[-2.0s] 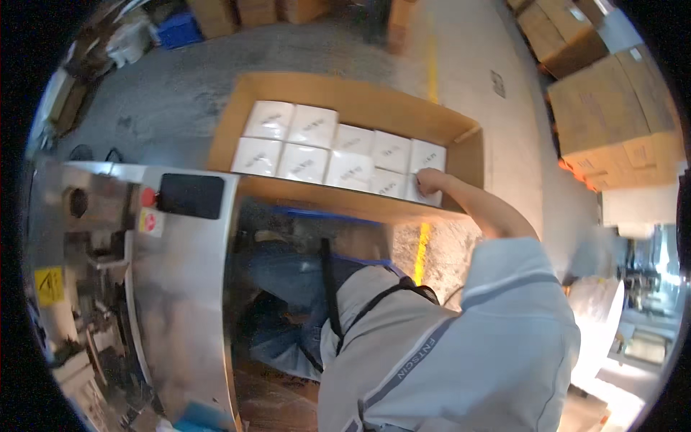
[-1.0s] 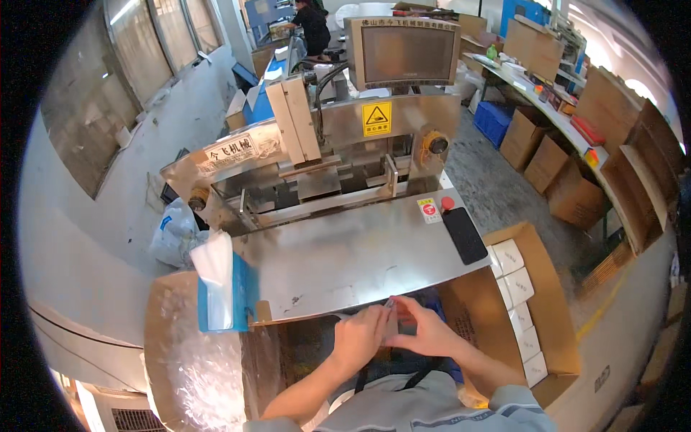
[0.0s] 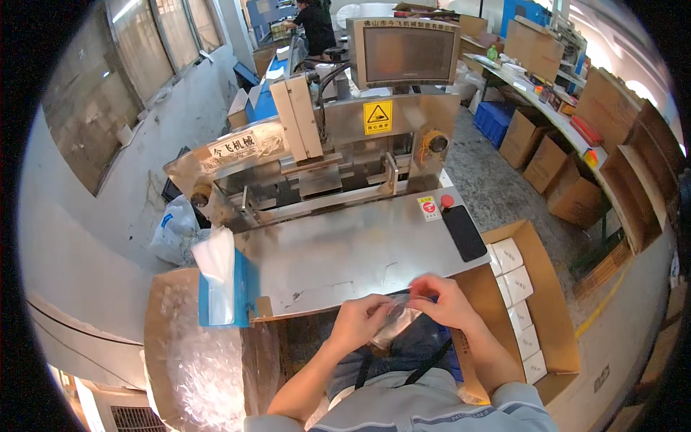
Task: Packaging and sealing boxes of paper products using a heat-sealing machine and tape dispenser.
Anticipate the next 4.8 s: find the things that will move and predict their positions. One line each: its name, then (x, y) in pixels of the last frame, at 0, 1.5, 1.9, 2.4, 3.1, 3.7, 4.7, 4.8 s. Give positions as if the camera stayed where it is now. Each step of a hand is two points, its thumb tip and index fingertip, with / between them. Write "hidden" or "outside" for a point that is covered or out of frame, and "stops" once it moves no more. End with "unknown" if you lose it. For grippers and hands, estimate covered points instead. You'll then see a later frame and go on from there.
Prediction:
clear plastic bag: (395, 320) (367, 306) (346, 268) (332, 253) (326, 213) (328, 220) hidden hidden
left hand: (391, 308)/(391, 303) (352, 305)/(347, 304) (321, 251)/(318, 256) (312, 230)/(304, 232) (336, 233)/(325, 221) (359, 269)/(340, 252) (338, 265)/(303, 252) unknown
right hand: (417, 297)/(418, 285) (388, 300)/(390, 298) (366, 244)/(368, 245) (353, 221)/(358, 223) (337, 204)/(335, 186) (337, 201)/(334, 184) (343, 191)/(347, 175) (356, 195)/(360, 187)

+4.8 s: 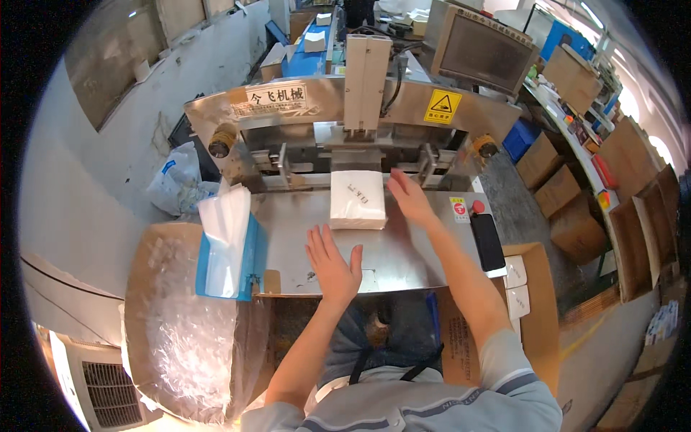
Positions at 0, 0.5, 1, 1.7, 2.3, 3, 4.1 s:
white tissue pack: (357, 199) (354, 199) (382, 223) (381, 244) (392, 283) (417, 288) (435, 255)
right hand: (392, 180)/(395, 172) (376, 194)/(383, 189) (412, 212)/(394, 208) (437, 251)/(422, 231) (438, 262)/(426, 242) (429, 286)/(431, 252) (439, 255)/(435, 237)

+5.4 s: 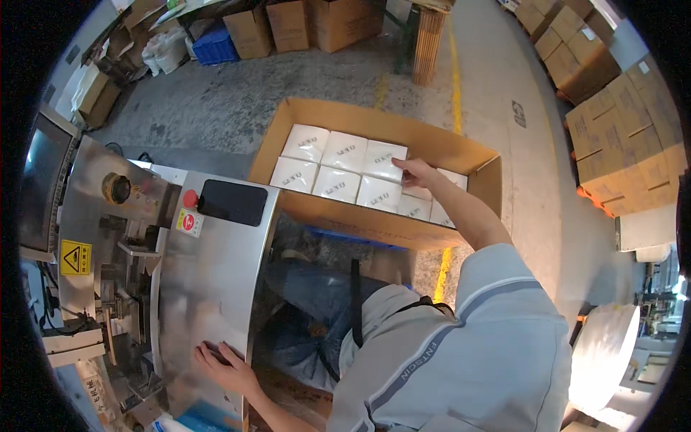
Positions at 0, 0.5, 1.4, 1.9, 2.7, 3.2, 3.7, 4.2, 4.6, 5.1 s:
white tissue pack: (384, 161) (408, 169) (407, 166) (395, 161) (392, 156) (385, 164) stops
clear plastic bag: hidden hidden hidden hidden hidden (193, 429) (194, 420) (257, 385) (274, 379) (282, 363)
left hand: (222, 346)/(206, 345) (223, 346)/(207, 345) (232, 340)/(217, 340) (231, 338)/(213, 341) (214, 367)/(202, 363) outside (207, 421)/(201, 417) (251, 384)/(252, 380) (260, 375)/(259, 373) (279, 372)/(263, 358)
right hand: (395, 160)/(397, 168) (411, 154)/(392, 137) (422, 165)/(427, 162) (398, 142)/(396, 137) (402, 149)/(399, 150) (318, 148)/(315, 140) (216, 334)/(178, 316) (244, 370)/(238, 365) (270, 376)/(263, 371) (286, 361)/(283, 351)

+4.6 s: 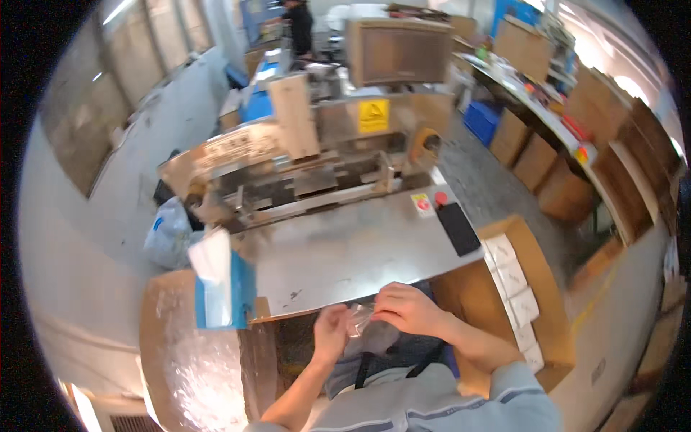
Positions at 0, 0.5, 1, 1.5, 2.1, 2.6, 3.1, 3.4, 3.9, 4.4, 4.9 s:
clear plastic bag: (365, 324) (385, 324) (366, 311) (350, 283) (349, 282) (340, 274) (328, 212) (320, 221) (319, 218) (324, 216) (327, 217)
left hand: (351, 313)/(350, 311) (376, 325)/(383, 307) (352, 316)/(351, 315) (326, 288)/(332, 283) (323, 290)/(328, 283) (314, 255)/(310, 257) (313, 191)/(309, 191) (314, 188)/(306, 180) (353, 269)/(332, 252) (354, 268)/(334, 253) (342, 265)/(309, 250)
right hand: (380, 318)/(384, 311) (388, 325)/(392, 319) (391, 330)/(390, 325) (382, 285)/(377, 285) (384, 278)/(383, 277) (368, 244)/(368, 244) (346, 182)/(349, 183) (332, 202)/(332, 185) (330, 204)/(328, 184) (330, 196)/(328, 179) (328, 181)/(328, 170)

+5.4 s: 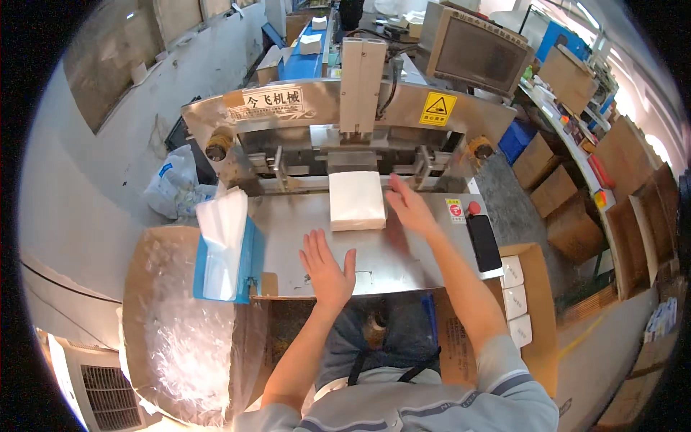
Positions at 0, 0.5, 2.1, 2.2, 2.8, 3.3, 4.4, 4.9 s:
white tissue pack: (356, 200) (353, 201) (516, 286) (530, 296) (508, 368) (506, 361) hidden hidden
clear plastic bag: hidden hidden hidden hidden hidden hidden (229, 208) (399, 292)
left hand: (355, 253)/(323, 232) (339, 200)/(320, 196) (339, 184)/(329, 188) (335, 183)/(325, 187) (314, 208)/(312, 201) (130, 232)/(128, 220) (251, 215)/(251, 209) (391, 300)/(385, 297)
right hand: (391, 195)/(395, 176) (376, 208)/(383, 196) (523, 307)/(540, 288) (531, 311)/(551, 292) (507, 363)/(511, 364) (528, 335)/(528, 332) (497, 280)/(505, 261) (414, 296)/(415, 291)

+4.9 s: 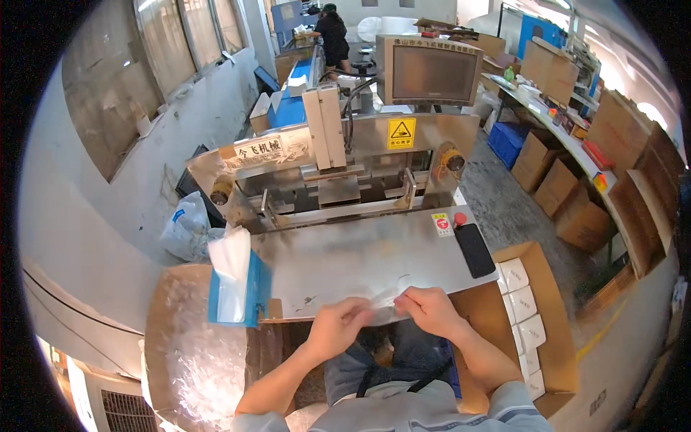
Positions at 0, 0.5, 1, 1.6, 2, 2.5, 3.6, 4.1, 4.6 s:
clear plastic bag: (385, 303) (390, 313) (389, 325) (364, 286) (344, 234) (342, 216) (343, 226) stops
left hand: (376, 310)/(372, 309) (382, 323)/(385, 302) (376, 323)/(373, 320) (344, 272)/(341, 274) (334, 201)/(333, 206) (347, 236)/(333, 217) (356, 278)/(339, 260) unknown
right hand: (400, 306)/(402, 302) (397, 319)/(400, 313) (406, 330)/(406, 325) (394, 264)/(394, 265) (371, 200)/(372, 202) (353, 216)/(353, 196) (346, 202)/(354, 188) (357, 200)/(364, 179) (374, 226)/(384, 216)

